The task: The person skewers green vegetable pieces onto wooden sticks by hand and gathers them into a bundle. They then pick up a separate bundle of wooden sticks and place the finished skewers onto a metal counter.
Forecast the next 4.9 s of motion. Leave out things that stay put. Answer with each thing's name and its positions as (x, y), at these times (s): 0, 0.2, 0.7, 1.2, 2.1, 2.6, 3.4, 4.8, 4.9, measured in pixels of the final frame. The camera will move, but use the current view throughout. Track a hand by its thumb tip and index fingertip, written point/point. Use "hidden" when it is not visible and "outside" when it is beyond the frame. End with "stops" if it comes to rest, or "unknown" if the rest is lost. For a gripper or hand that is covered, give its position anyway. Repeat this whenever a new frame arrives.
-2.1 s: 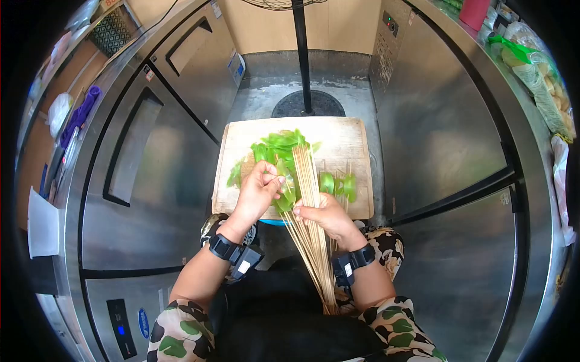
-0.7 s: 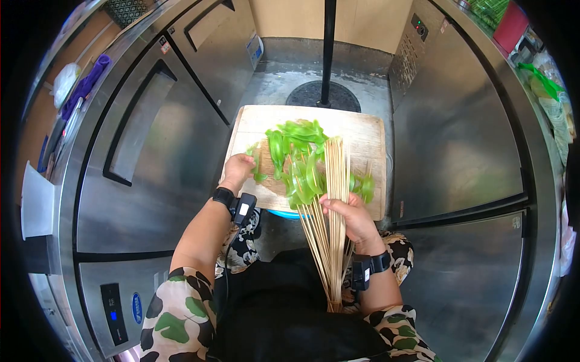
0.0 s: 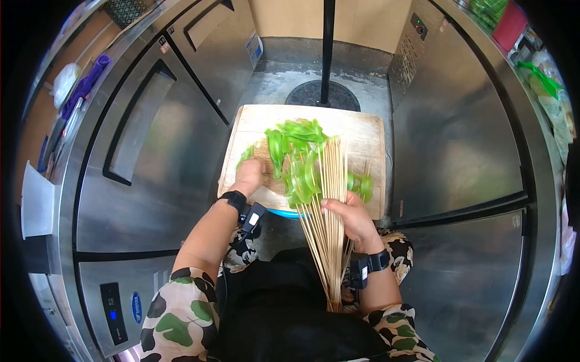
bundle of wooden skewers: (330, 222) (330, 223) (330, 223) (329, 224) (329, 237) (326, 237) stops
left hand: (264, 179)/(261, 172) (259, 179)/(257, 172) (259, 160)/(252, 153) (273, 173)/(270, 173) (257, 162)/(258, 157) (251, 154)/(253, 153) (239, 169)/(239, 167) (249, 160)/(252, 157) (247, 159)/(251, 157)
right hand: (325, 202)/(323, 198) (325, 202)/(322, 197) (324, 203)/(323, 199) (326, 202)/(326, 200) (334, 216)/(329, 210) (321, 217)/(322, 214) (323, 216)/(329, 206) (320, 219)/(323, 204) (320, 218)/(323, 204)

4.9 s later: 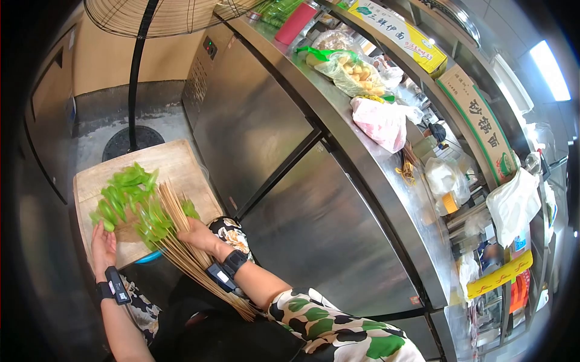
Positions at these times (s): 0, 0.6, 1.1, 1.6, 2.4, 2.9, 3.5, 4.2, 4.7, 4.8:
bundle of wooden skewers: (193, 251) (193, 251) (195, 252) (199, 248) (204, 247) (197, 252) (197, 252) (193, 243) (191, 239) (191, 237)
green vegetable slice: (105, 219) (107, 220) (155, 235) (176, 235) (177, 241) (139, 205) (152, 181) (134, 177) (142, 178) (163, 179)
left hand: (99, 223)/(101, 220) (102, 223)/(103, 220) (151, 232)/(153, 229) (176, 236)/(177, 232) (177, 242)/(177, 236) (139, 204)/(137, 207) (145, 180)/(142, 177) (124, 180)/(126, 181) (132, 184)/(133, 184) (157, 189)/(154, 186)
right hand: (178, 235)/(173, 224) (177, 235)/(173, 226) (180, 234)/(176, 225) (182, 230)/(179, 222) (191, 225)/(193, 231) (183, 229)/(181, 229) (181, 233)/(179, 231) stops

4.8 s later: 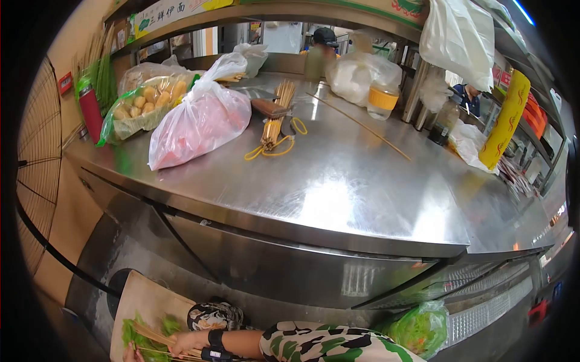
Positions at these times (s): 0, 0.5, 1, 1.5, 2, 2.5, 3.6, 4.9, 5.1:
bundle of wooden skewers: (181, 349) (172, 345) (185, 358) (191, 359) (189, 359) (189, 358) (186, 351) (190, 358) (189, 358)
green vegetable slice: (128, 333) (128, 335) (128, 334) (135, 343) (140, 344) (139, 348) (132, 334) (145, 347) (151, 349)
left hand: (130, 344)/(130, 341) (132, 348)/(133, 347) (143, 351)/(139, 341) (133, 348)/(134, 344) (137, 348)/(135, 343) (130, 347)/(129, 345) (133, 350)/(133, 342) (137, 345)/(134, 346) (143, 346)/(140, 347)

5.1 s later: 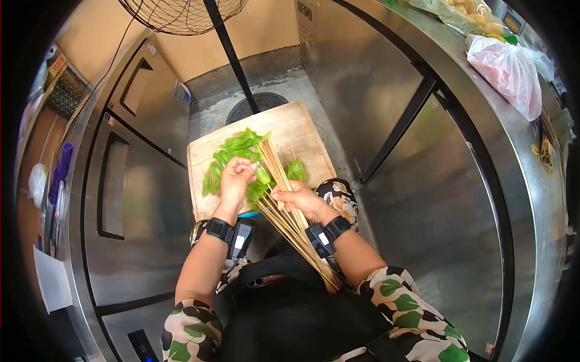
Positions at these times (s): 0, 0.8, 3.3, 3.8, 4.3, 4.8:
green vegetable slice: (261, 175) (267, 185) hidden hidden hidden hidden
left hand: (255, 165)/(251, 164) (267, 195)/(268, 183) unknown

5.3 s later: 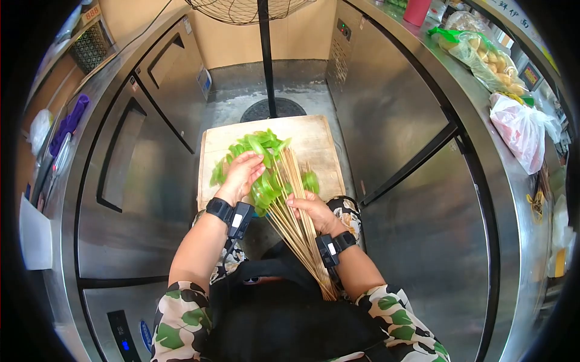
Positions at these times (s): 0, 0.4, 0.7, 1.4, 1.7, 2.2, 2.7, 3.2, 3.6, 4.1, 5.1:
green vegetable slice: (259, 150) (265, 143) (263, 143) (268, 156) (268, 156) (268, 157) (270, 168) (267, 165) (268, 169) (278, 185) hidden
left hand: (260, 156)/(257, 154) (264, 149)/(262, 147) (261, 147)/(258, 145) (261, 152)/(262, 146) (262, 152)/(264, 146) (264, 152)/(267, 150) (269, 164)/(272, 161) (261, 153)/(262, 148) (263, 157)/(265, 152) (273, 175)/(273, 169) (230, 164)/(227, 165)

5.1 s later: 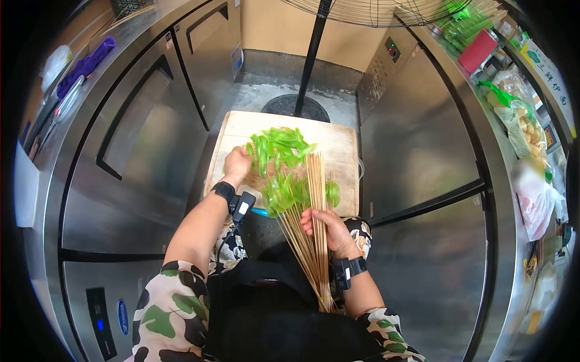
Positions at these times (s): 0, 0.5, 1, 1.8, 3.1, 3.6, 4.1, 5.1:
green vegetable slice: hidden hidden (247, 147) (293, 158) (301, 160) (300, 159) (299, 164) (304, 176)
left hand: (250, 155)/(246, 155) (255, 155)/(246, 153) (245, 154)/(248, 151) (294, 171)/(289, 161) (297, 156)/(299, 157) (298, 148)/(298, 145) (296, 153)/(295, 151) (304, 164)/(303, 161)

